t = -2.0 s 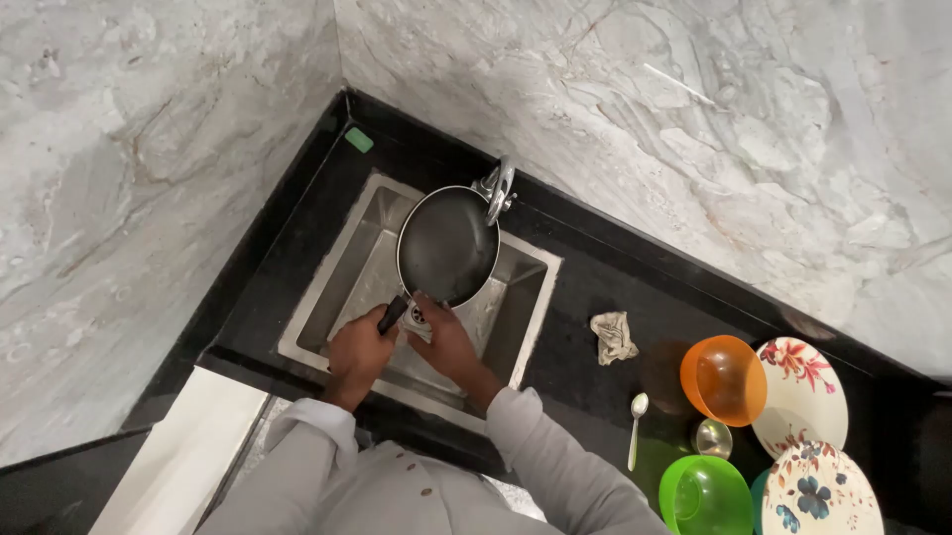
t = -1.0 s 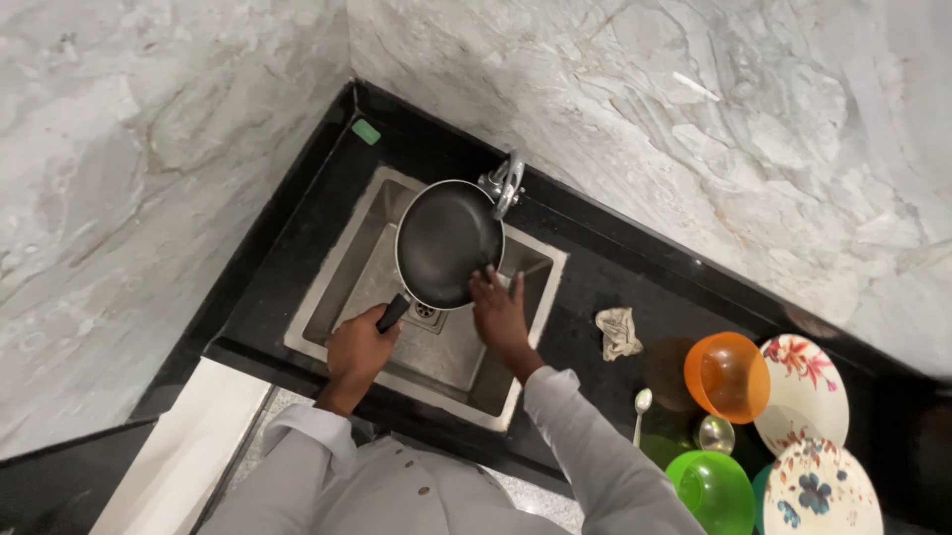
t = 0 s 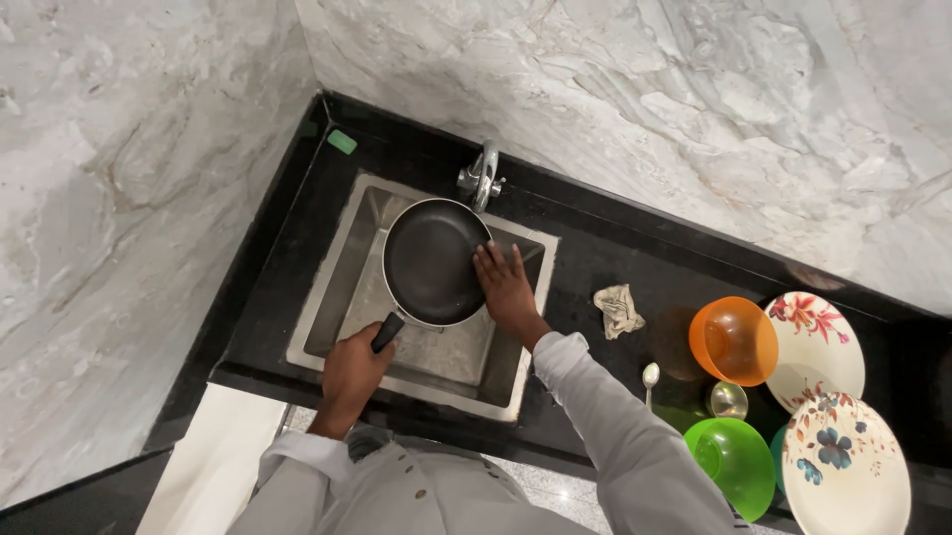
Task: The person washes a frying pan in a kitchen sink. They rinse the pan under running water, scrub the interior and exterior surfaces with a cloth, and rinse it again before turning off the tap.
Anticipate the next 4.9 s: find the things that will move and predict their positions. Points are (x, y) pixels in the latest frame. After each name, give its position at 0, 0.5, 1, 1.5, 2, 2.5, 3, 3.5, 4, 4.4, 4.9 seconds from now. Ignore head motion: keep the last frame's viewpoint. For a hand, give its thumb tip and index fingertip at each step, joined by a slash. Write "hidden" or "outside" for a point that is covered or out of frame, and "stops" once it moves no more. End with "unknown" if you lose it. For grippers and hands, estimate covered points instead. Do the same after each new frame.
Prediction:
black frying pan: (437, 263) (438, 273) (461, 285) (462, 293) (456, 294) (447, 293) (467, 290) (431, 282) (420, 279) (430, 281) (455, 298)
left hand: (393, 345)/(385, 331) (392, 350)/(381, 335) (409, 365)/(402, 346) (411, 372)/(406, 359) (406, 371)/(400, 360) (397, 375)/(389, 353) (409, 368)/(406, 349) (390, 363)/(383, 343) (383, 363)/(376, 346) (399, 361)/(395, 366) (405, 373)/(417, 391)
right hand: (490, 287)/(476, 255) (438, 361)/(448, 328) (424, 286)/(479, 252) (408, 274)/(437, 239) (420, 289)/(438, 252) (446, 312)/(478, 282) (403, 294)/(429, 249) (418, 361)/(419, 325) (462, 331)/(465, 299) (482, 334)/(484, 324) (485, 311)/(454, 314)

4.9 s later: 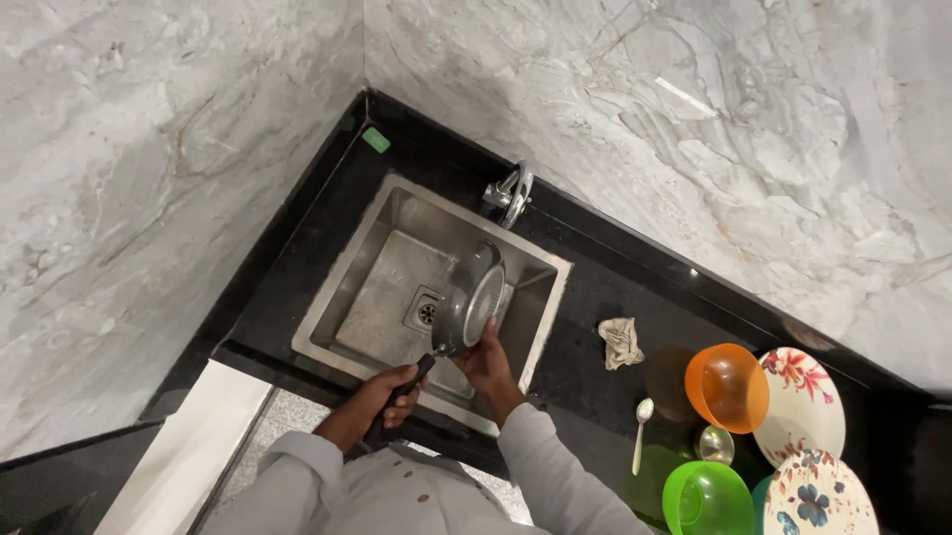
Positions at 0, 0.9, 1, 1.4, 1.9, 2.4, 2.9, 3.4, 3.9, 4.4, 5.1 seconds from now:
black frying pan: (469, 300) (484, 278) (485, 276) (486, 279) (465, 271) (459, 267) (457, 271) (472, 311) (485, 298) (464, 284) (453, 290)
left hand: (413, 367)/(421, 386) (449, 353)/(439, 350) (450, 352)/(441, 349) (455, 353)/(444, 347) (434, 358)/(423, 352) (427, 357)/(414, 351) (425, 361)/(415, 351) (417, 394)/(417, 380) (431, 372)/(415, 368) (418, 372)/(403, 363) (421, 399)/(428, 360)
right hand: (494, 317)/(462, 316) (513, 287)/(528, 278) (510, 275)/(533, 261) (469, 261)/(476, 227) (466, 246)/(473, 210) (488, 265)/(508, 240) (435, 289)/(450, 245) (524, 312)/(522, 305) (552, 304)/(535, 296) (506, 321)/(487, 306) (498, 323)/(486, 308)

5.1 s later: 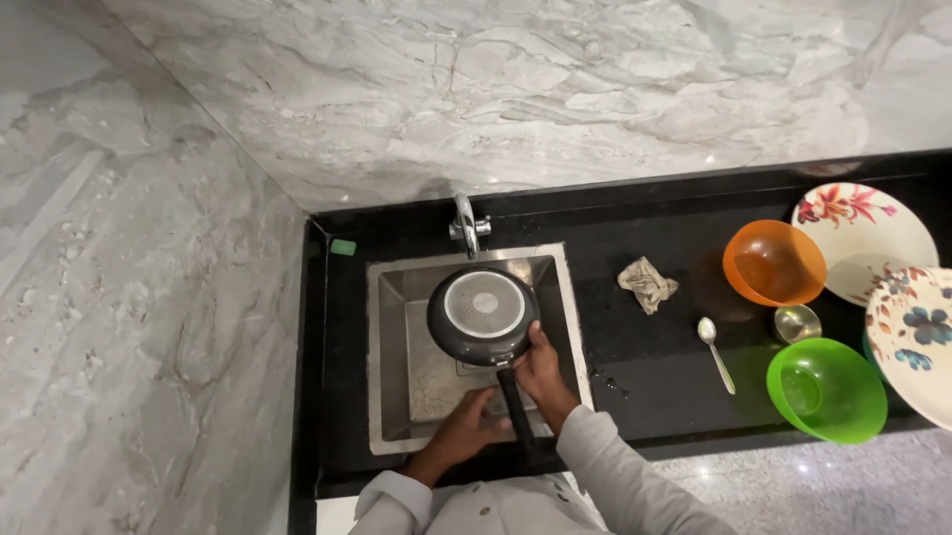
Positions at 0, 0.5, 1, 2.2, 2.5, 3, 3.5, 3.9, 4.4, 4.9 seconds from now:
black frying pan: (483, 317) (494, 332) (493, 360) (483, 311) (478, 314) (465, 316) (462, 310) (481, 307) (495, 300) (498, 297)
left hand: (507, 424)/(496, 387) (430, 342)/(454, 341) (438, 359)/(459, 357) (466, 323)/(469, 311) (456, 326)/(458, 311) (442, 329)/(446, 316) (422, 315)/(433, 300) (442, 327)/(422, 312) (436, 410)/(436, 390) (414, 455)/(424, 436)
right hand: (537, 321)/(520, 314) (555, 322)/(535, 320) (551, 328)/(535, 332) (485, 295)/(492, 269) (460, 306)/(458, 276) (482, 283)/(492, 266) (534, 338)/(547, 320) (544, 356)/(564, 344) (550, 360)/(565, 345) (539, 367)/(554, 356)

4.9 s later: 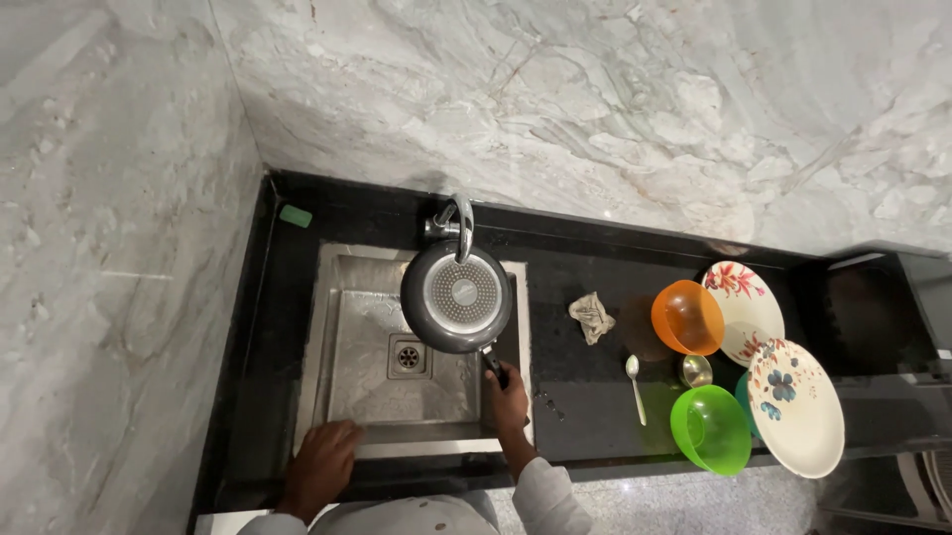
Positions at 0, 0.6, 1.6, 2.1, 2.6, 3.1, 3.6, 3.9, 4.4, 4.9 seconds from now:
black frying pan: (457, 297) (442, 289) (446, 302) (459, 291) (454, 298) (438, 301) (450, 294) (446, 296) (401, 327) (379, 359)
left hand: (348, 450)/(362, 431) (348, 452)/(357, 432) (351, 453)/(360, 428) (348, 451)/(357, 430) (350, 452)/(359, 431) (347, 451)/(356, 431) (346, 450)/(355, 430) (362, 392)/(360, 372) (346, 309)/(363, 308) (356, 389)/(348, 362)
right hand: (487, 372)/(500, 363) (477, 361)/(488, 352) (484, 371)/(500, 361) (484, 364)/(492, 358) (485, 370)/(498, 361) (477, 370)/(487, 360) (487, 365)/(498, 355) (511, 347)/(521, 333) (489, 331)/(490, 313) (442, 306)/(449, 297)

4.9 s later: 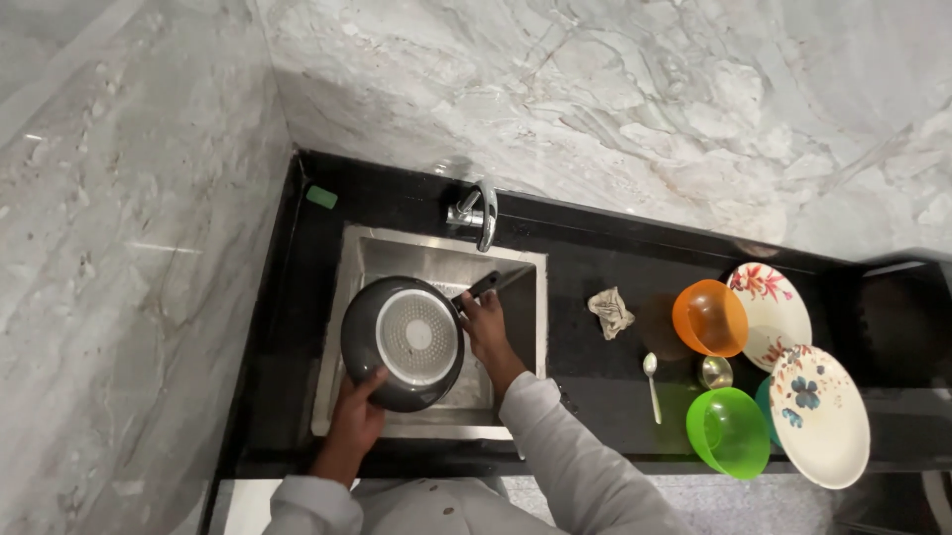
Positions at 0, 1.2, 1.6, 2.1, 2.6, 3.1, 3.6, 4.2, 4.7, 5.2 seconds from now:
black frying pan: (403, 343) (425, 369) (424, 361) (440, 358) (451, 375) (448, 367) (448, 370) (437, 361) (431, 317) (435, 338)
left hand: (381, 371)/(373, 345) (417, 415)/(409, 387) (421, 407)/(412, 381) (440, 419)/(434, 415) (440, 440)/(464, 406) (432, 434)/(464, 409) (435, 434)/(465, 414) (410, 417)/(437, 405) (385, 304)/(392, 287) (363, 310)/(406, 288)
right hand: (466, 293)/(472, 285) (479, 250)/(478, 251) (461, 286)/(456, 285) (477, 259)/(466, 267) (485, 262)/(472, 263) (467, 280)/(461, 277) (472, 269)/(466, 272) (502, 259)/(493, 261) (565, 328)/(559, 331) (520, 414)/(517, 427)

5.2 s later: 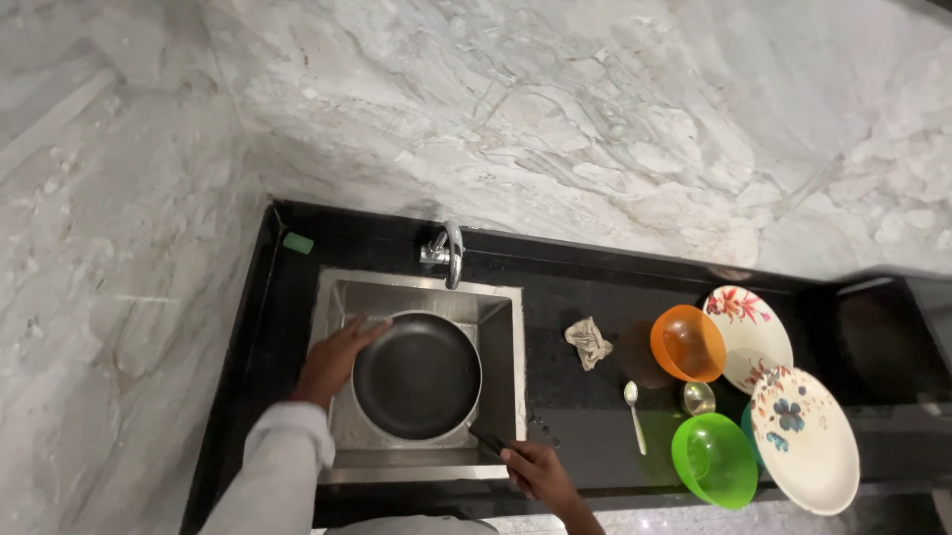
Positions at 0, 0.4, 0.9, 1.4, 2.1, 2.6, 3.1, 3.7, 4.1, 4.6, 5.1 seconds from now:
black frying pan: (418, 376) (427, 369) (413, 353) (421, 357) (409, 369) (423, 354) (424, 347) (436, 346) (453, 343) (453, 342) (452, 351)
left hand: (344, 351)/(387, 326) (390, 429)/(372, 410) (414, 413)/(409, 414) (415, 421)/(414, 411) (405, 436)/(397, 419) (415, 420)/(408, 404) (420, 413)/(412, 399) (430, 412)/(418, 393) (448, 422)/(424, 385) (447, 419)/(432, 388) (453, 429)/(428, 395)
right hand: (506, 450)/(505, 464) (482, 475)/(475, 466) (431, 490)/(429, 464) (492, 270)/(492, 260) (469, 251)/(466, 242) (464, 251)/(464, 245) (463, 249)/(465, 250) (480, 277)/(482, 259) (445, 364)/(466, 319) (415, 367)/(415, 323) (437, 375)/(464, 328)

